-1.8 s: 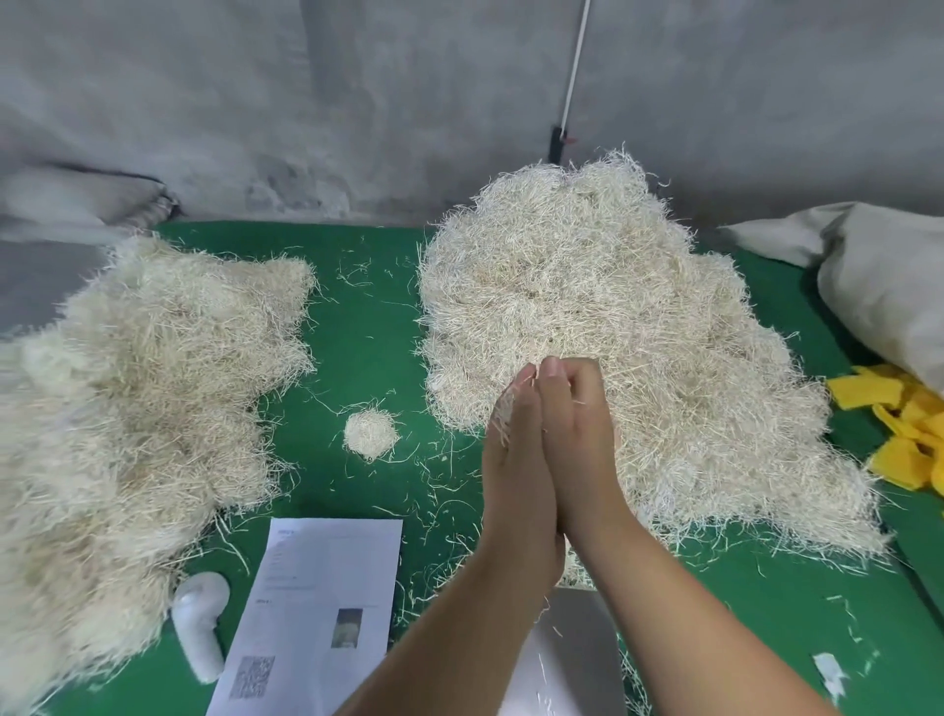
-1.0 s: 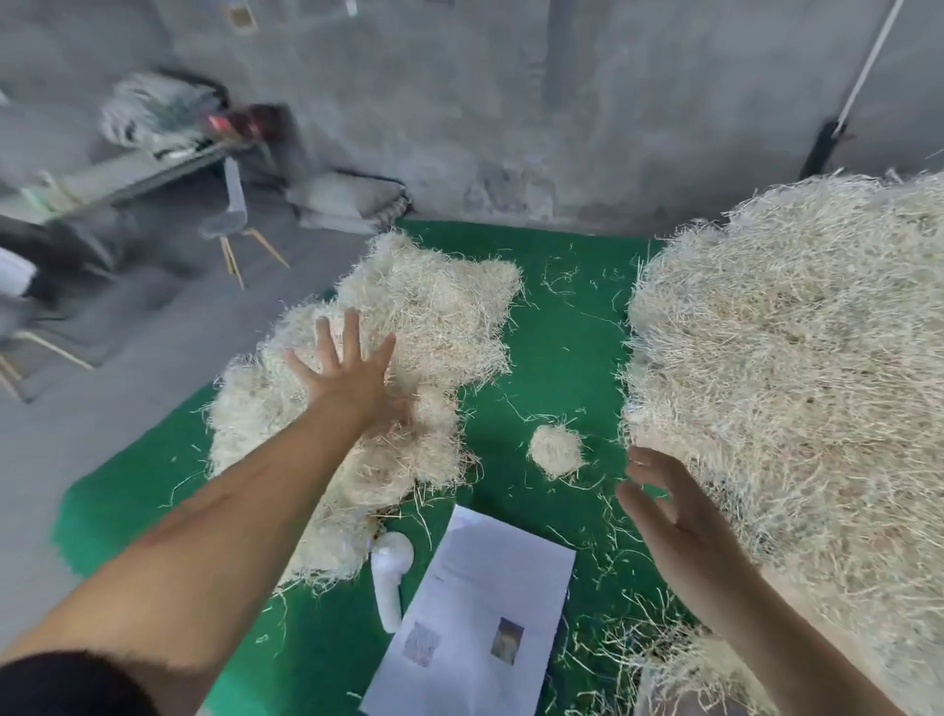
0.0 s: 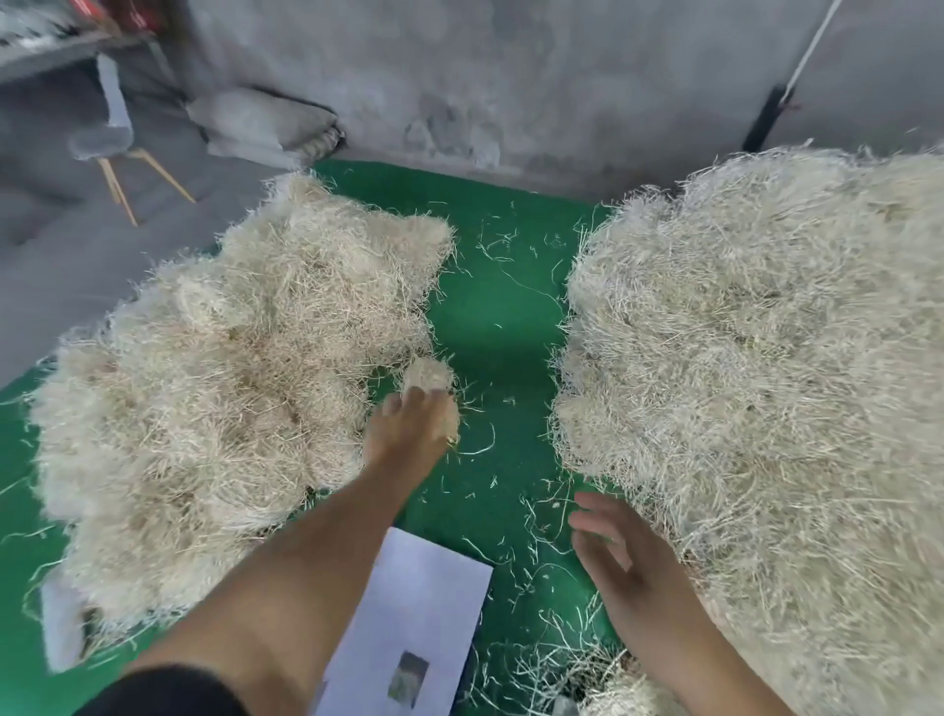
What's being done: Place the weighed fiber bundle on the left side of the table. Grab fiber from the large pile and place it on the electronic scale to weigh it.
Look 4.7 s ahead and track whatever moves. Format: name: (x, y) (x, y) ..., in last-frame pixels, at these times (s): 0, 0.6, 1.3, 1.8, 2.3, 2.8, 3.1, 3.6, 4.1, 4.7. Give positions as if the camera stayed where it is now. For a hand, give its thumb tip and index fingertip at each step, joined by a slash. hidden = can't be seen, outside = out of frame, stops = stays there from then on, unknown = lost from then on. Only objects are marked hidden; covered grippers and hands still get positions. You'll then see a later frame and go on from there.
pale fiber bundle: hidden hidden (729, 684) (726, 604) outside (565, 554) (656, 636) (671, 655) (572, 536) (745, 669)
left hand: (440, 437)/(437, 396) (517, 536)/(525, 502) (680, 685)/(686, 607) (719, 588)/(731, 620) outside (561, 489)/(562, 487) (710, 701)/(633, 621) (712, 676)/(686, 705) (577, 501)/(572, 496) (786, 610)/(810, 619)
right hand: (581, 532)/(572, 497) (655, 621)/(665, 567) (753, 715)/(777, 652) (733, 712)/(771, 636) (735, 622)/(713, 567) (846, 578)/(842, 534) (851, 566)/(805, 527) (852, 562)/(838, 558) (901, 644)/(919, 632) outside/(787, 644)

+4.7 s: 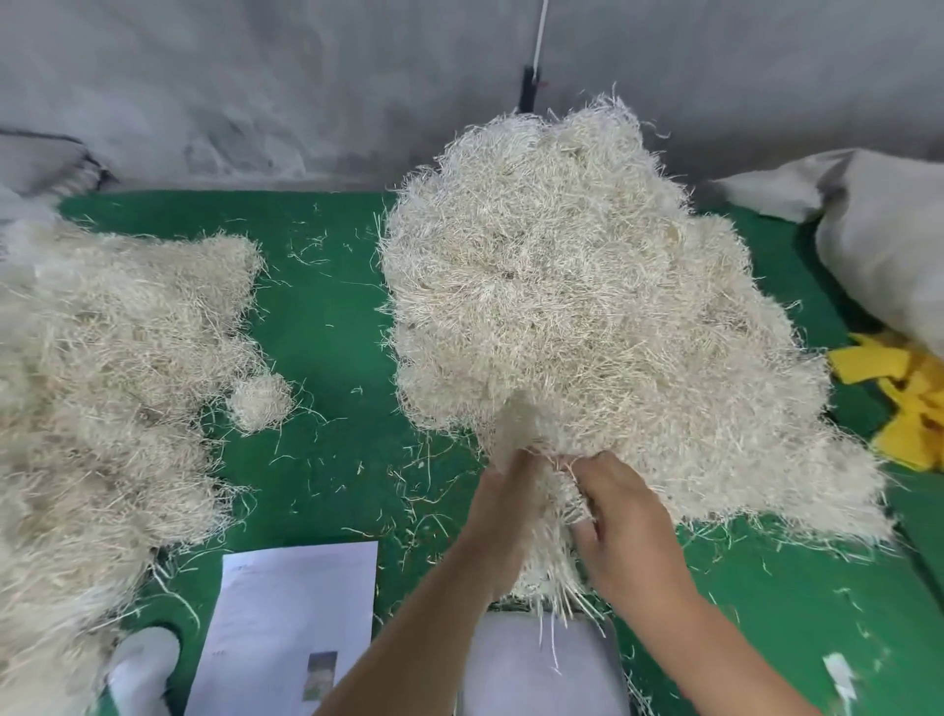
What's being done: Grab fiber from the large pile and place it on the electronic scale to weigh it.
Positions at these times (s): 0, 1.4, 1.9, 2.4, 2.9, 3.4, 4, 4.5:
pale fiber bundle: (543, 509) (462, 473) (610, 588) (507, 640) (524, 692) (526, 712) outside outside
left hand: (554, 454)/(572, 455) (461, 455)/(466, 450) (625, 645)/(623, 583) (480, 691)/(476, 663) (463, 671)/(443, 600) outside/(542, 658) outside/(566, 682) outside/(523, 666)
right hand: (591, 525)/(563, 478) (612, 500)/(590, 420) (620, 541)/(607, 543) outside/(556, 671) outside/(603, 625) outside/(577, 647) outside/(581, 669) outside/(600, 677)

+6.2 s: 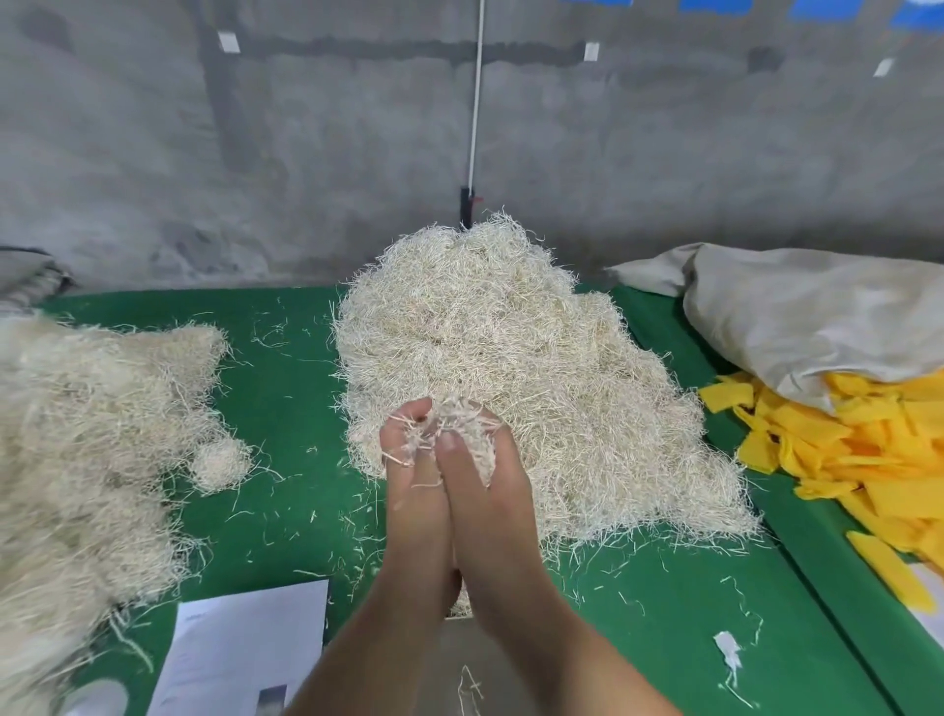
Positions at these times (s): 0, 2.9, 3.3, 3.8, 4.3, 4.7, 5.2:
pale fiber bundle: (447, 443) (470, 469) (463, 454) (483, 375) (462, 384) (452, 399) (459, 401)
left hand: (443, 429)/(422, 393) (473, 397)/(485, 409) (454, 383)/(450, 409) unknown
right hand: (439, 443)/(444, 414) (485, 390)/(468, 424) (480, 355)/(459, 370) (499, 284)/(490, 304) (512, 264)/(516, 273) (513, 279)/(504, 297) (461, 294)/(489, 271)

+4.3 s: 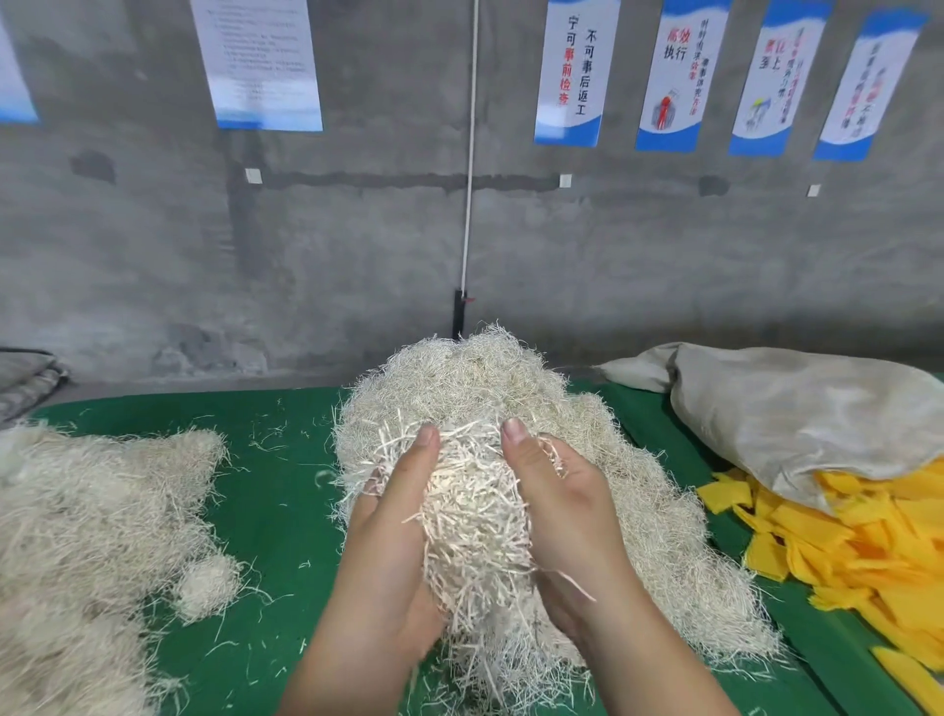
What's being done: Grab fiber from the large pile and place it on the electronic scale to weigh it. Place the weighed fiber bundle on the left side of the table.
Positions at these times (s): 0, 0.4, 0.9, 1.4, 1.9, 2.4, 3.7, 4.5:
pale fiber bundle: (472, 517) (468, 529) (472, 534) (483, 536) (486, 570) (471, 557) (149, 630) (276, 569)
left hand: (426, 420)/(408, 437) (407, 421)/(430, 429) (425, 453)/(422, 446) (476, 474)/(411, 464) (445, 528)/(449, 517) (489, 510)/(510, 538) (231, 603)/(183, 593) (489, 704)/(471, 637)
right hand: (516, 416)/(517, 407) (517, 423)/(507, 427) (474, 443)/(496, 416) (493, 461)/(518, 419) (531, 474)/(536, 482) (451, 539)/(447, 513) outside/(307, 603) (518, 654)/(524, 596)

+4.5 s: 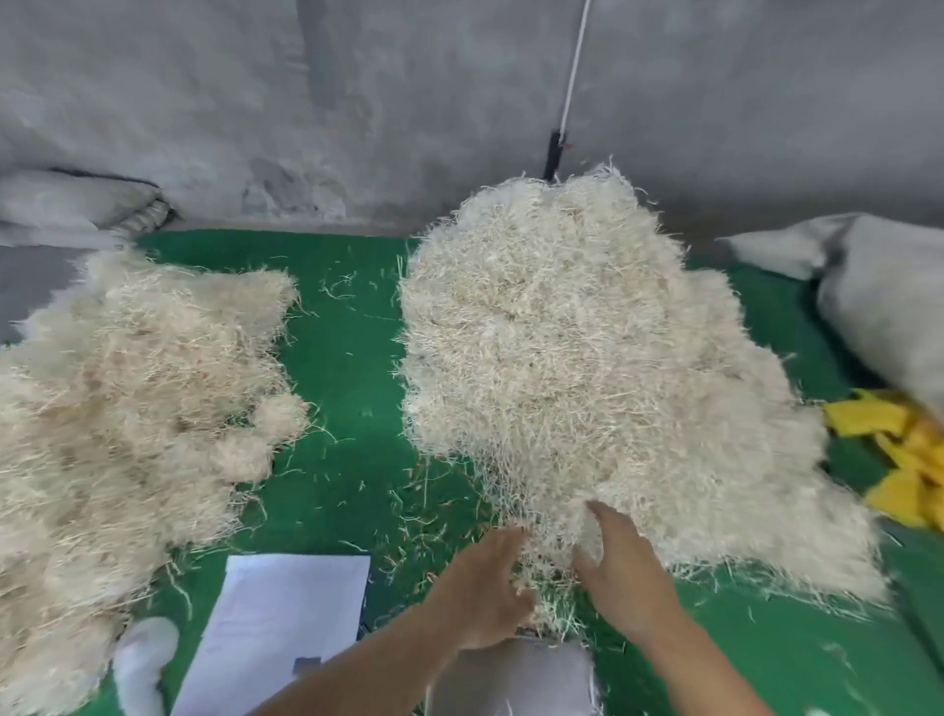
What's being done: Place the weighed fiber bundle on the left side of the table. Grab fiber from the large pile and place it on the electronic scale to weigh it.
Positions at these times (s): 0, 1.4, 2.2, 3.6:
pale fiber bundle: hidden (548, 519) (517, 461) (467, 473)
left hand: (536, 588)/(524, 520) (504, 546)/(496, 455) (477, 478)/(466, 429) (435, 503)/(428, 487)
right hand: (575, 551)/(591, 493) (615, 562)/(588, 483) (732, 422)/(746, 406) (571, 463)/(546, 426)

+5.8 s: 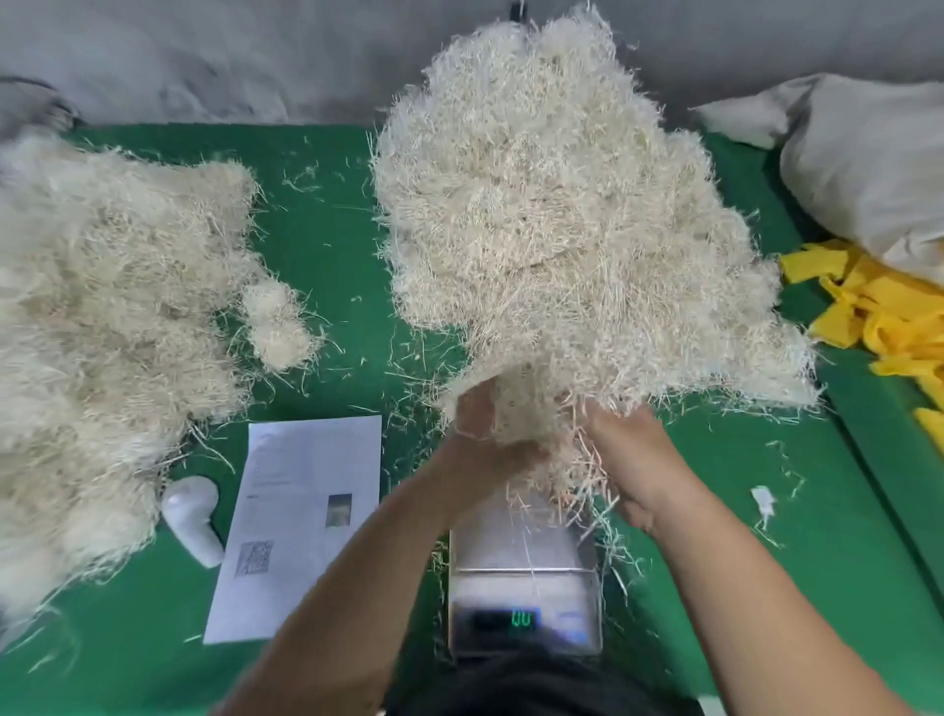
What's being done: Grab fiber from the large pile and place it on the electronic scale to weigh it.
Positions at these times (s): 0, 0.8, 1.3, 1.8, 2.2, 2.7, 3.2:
pale fiber bundle: (538, 428) (523, 492) (537, 507) stops
left hand: (536, 456)/(524, 414) (496, 469)/(495, 465) (509, 470)/(492, 422) (483, 469)/(471, 421) (524, 504)/(522, 460) (501, 498)/(498, 459) (496, 496)/(491, 457)
right hand: (558, 380)/(611, 389) (561, 500)/(564, 451) (580, 494)/(604, 440) (609, 457)/(617, 428) (562, 526)/(578, 451) (555, 542)/(585, 463) (566, 528)/(591, 463)

